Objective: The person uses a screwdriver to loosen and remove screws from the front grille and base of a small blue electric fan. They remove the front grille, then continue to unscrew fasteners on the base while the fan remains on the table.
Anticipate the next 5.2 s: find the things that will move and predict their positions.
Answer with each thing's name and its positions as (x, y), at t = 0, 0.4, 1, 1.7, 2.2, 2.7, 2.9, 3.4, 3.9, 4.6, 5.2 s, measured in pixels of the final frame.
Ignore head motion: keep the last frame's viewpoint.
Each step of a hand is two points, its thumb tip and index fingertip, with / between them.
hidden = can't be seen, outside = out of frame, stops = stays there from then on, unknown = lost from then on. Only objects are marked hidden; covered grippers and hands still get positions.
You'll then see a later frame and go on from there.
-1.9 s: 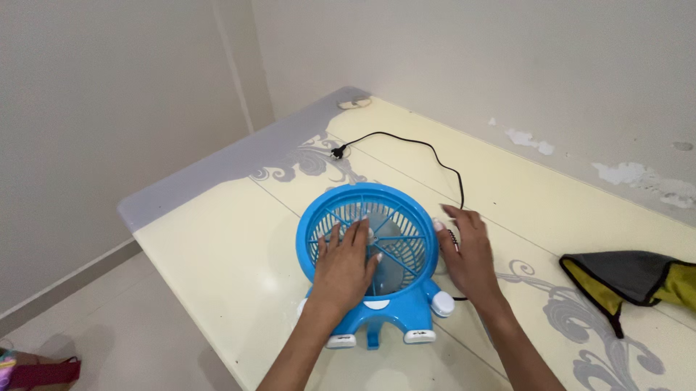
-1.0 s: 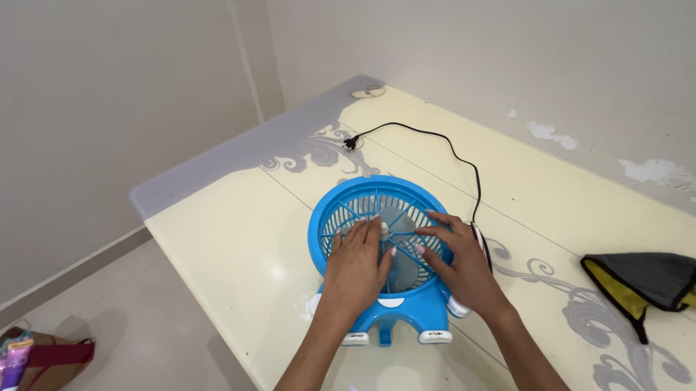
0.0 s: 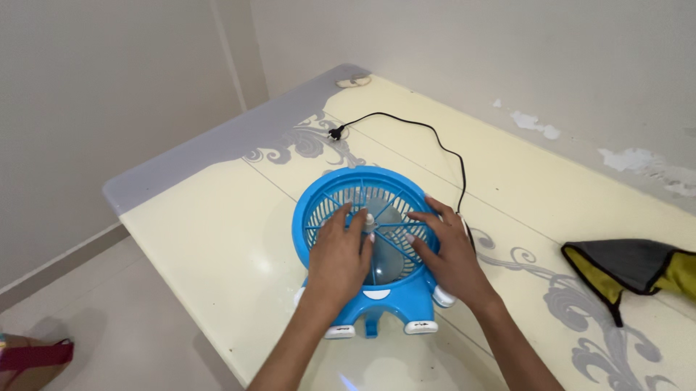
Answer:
small blue electric fan: (367, 241) (367, 241) (368, 242) (362, 267) (371, 264) (375, 237) (373, 233) (366, 267) (364, 265) (364, 263) (369, 264)
screwdriver with American flag handle: hidden (475, 282) (475, 282) (475, 282) (475, 282) (475, 282) (475, 282) (475, 282) (475, 282) (486, 247) (469, 192)
left hand: (372, 238)/(362, 210) (335, 236)/(344, 210) (314, 222)/(295, 194) (321, 241)/(300, 208) (372, 262)/(381, 241) (366, 238)/(369, 217) (368, 238)/(371, 217) (361, 253)/(362, 236) (383, 254)/(385, 237) (396, 261)/(401, 241) (368, 265)/(366, 234)
right hand: (410, 241)/(410, 217) (417, 221)/(423, 194) (419, 213)/(431, 225) (418, 238)/(442, 249) (428, 234)/(439, 249) (439, 204)/(447, 202) (441, 201)/(446, 195) (425, 231)/(428, 241) (473, 240)/(476, 232) (463, 229)/(469, 237) (448, 177)/(445, 166)

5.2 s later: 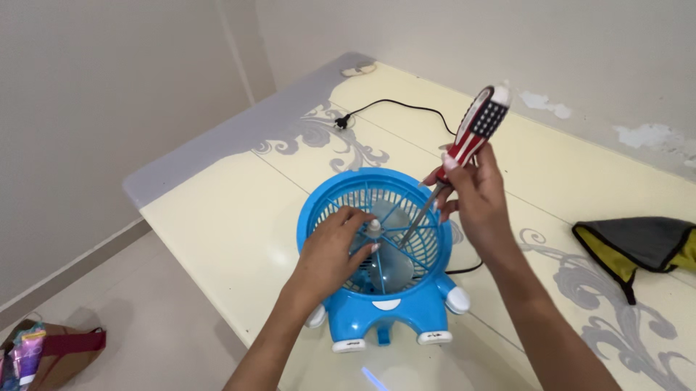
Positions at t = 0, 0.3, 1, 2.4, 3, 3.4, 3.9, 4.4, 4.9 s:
small blue electric fan: (376, 248) (380, 255) (385, 266) (388, 264) (394, 263) stops
screwdriver with American flag handle: (454, 165) (442, 162) (432, 150) (439, 148) (443, 146) (429, 144) (424, 158) (426, 174) (409, 166)
left hand: (375, 248)/(372, 218) (381, 258)/(373, 230) (378, 245)/(380, 237) (381, 245)/(382, 240) (389, 243)/(387, 236) (390, 243)/(389, 237) (388, 245)/(390, 237) (405, 226)/(406, 213) (408, 218)/(411, 208)
right hand: (451, 159)/(448, 149) (463, 152)/(446, 154) (457, 166)/(444, 168) (451, 166)/(440, 166) (455, 166)/(444, 164) (417, 183)/(420, 169) (411, 195)/(410, 174) (418, 201)/(404, 184) (413, 187)/(438, 139)

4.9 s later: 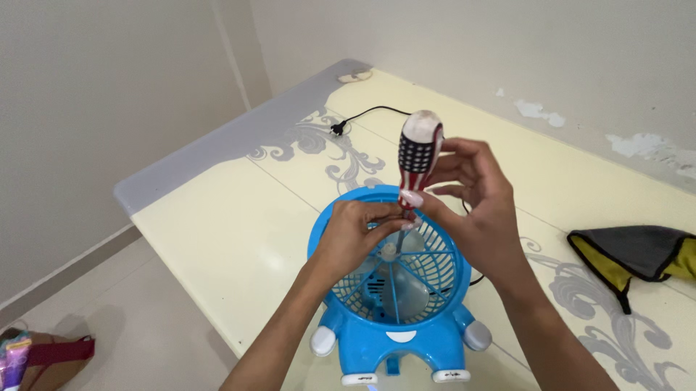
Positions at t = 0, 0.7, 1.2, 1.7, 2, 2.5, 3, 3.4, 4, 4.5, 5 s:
screwdriver with American flag handle: (411, 187) (428, 187) (430, 179) (425, 186) (427, 182) (429, 192) (420, 187) (420, 180) (427, 187) (424, 184) (434, 188)
left hand: (405, 226)/(408, 217) (417, 227)/(425, 217) (416, 223)/(419, 213) (418, 227)/(427, 214) (411, 225)/(418, 215) (413, 230)/(411, 221) (407, 225)/(418, 212) (406, 223)/(410, 211) (408, 230)/(420, 213) (414, 229)/(409, 216) (413, 232)/(420, 214)
right hand: (411, 197)/(436, 148) (433, 189)/(424, 161) (414, 190)/(426, 169) (423, 195)/(420, 169) (433, 189)/(414, 164) (401, 200)/(425, 174) (427, 189)/(410, 156) (411, 204)/(422, 167) (419, 203)/(431, 158) (416, 205)/(425, 164) (414, 196)/(445, 167)

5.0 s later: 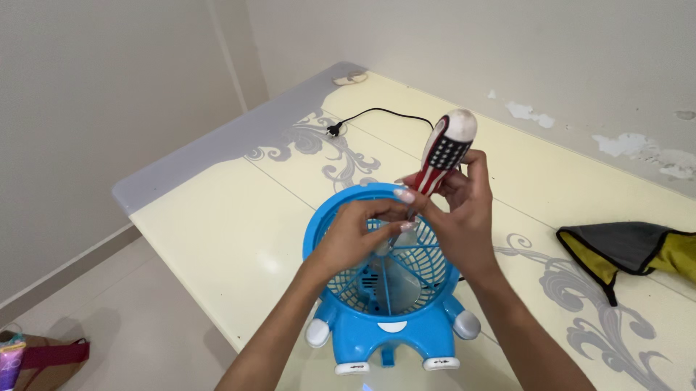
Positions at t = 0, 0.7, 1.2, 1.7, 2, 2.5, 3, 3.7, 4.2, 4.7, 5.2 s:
screwdriver with American flag handle: (426, 184) (417, 176) (420, 173) (430, 182) (447, 173) (440, 176) (424, 190) (431, 183) (432, 182) (434, 180) (454, 166)
left hand: (407, 227)/(413, 210) (406, 225)/(399, 209) (402, 226)/(406, 217) (405, 234)/(403, 216) (382, 219)/(388, 214) (377, 223)/(384, 219) (377, 224)/(383, 219) (378, 223)/(383, 218) (378, 224)/(383, 219) (376, 224)/(382, 219) (384, 237)/(388, 214)
right hand: (407, 191)/(437, 163) (398, 197)/(418, 163) (417, 186)/(411, 154) (414, 195)/(438, 165) (431, 181)/(454, 153) (422, 188)/(446, 160) (407, 202)/(429, 172) (414, 197)/(437, 164) (415, 194)/(440, 163) (416, 193)/(442, 165) (433, 174)/(466, 141)

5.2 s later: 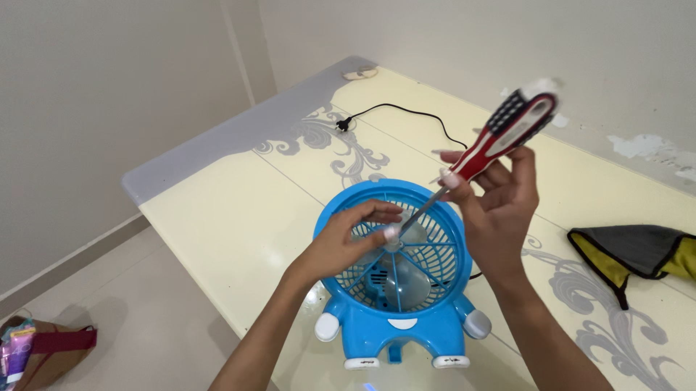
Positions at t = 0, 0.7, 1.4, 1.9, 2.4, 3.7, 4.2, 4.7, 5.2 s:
screwdriver with American flag handle: (470, 165) (492, 151) (601, 211) (565, 234) (577, 201) (405, 180) (406, 176) (404, 178) (392, 185)
small metal screw: hidden (386, 229) hidden hidden (506, 281) stops
left hand: (395, 235)/(399, 212) (377, 233)/(379, 225) (507, 268)/(505, 265) (490, 262)/(494, 263) (490, 247)/(490, 246) (375, 268)/(372, 247) stops
right hand: (448, 173)/(483, 140) (480, 150)/(505, 134) (587, 205)/(616, 195) (551, 228)/(576, 222) (561, 196)/(590, 186) (392, 189)/(412, 162) (395, 188)/(407, 160) (394, 189)/(406, 160) (379, 204)/(390, 175)

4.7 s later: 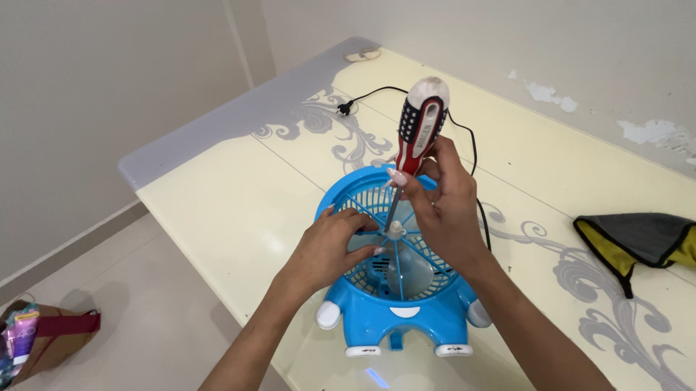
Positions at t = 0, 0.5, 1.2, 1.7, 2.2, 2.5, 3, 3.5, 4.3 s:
screwdriver with American flag handle: (408, 161) (395, 169) (407, 156) (404, 160) (407, 162) (410, 159) (411, 160) (410, 160) (403, 163)
left hand: (379, 253)/(375, 231) (378, 253)/(376, 232) (379, 228)/(377, 198) (386, 209)/(393, 192) (383, 253)/(371, 225) (378, 260)/(377, 231) stops
right hand: (397, 173)/(410, 142) (381, 189)/(393, 158) (402, 172)/(393, 140) (398, 174)/(394, 143) (401, 179)/(400, 145) (404, 175)/(403, 143) (403, 176)/(404, 145) (401, 177)/(402, 146) (392, 184)/(393, 155)

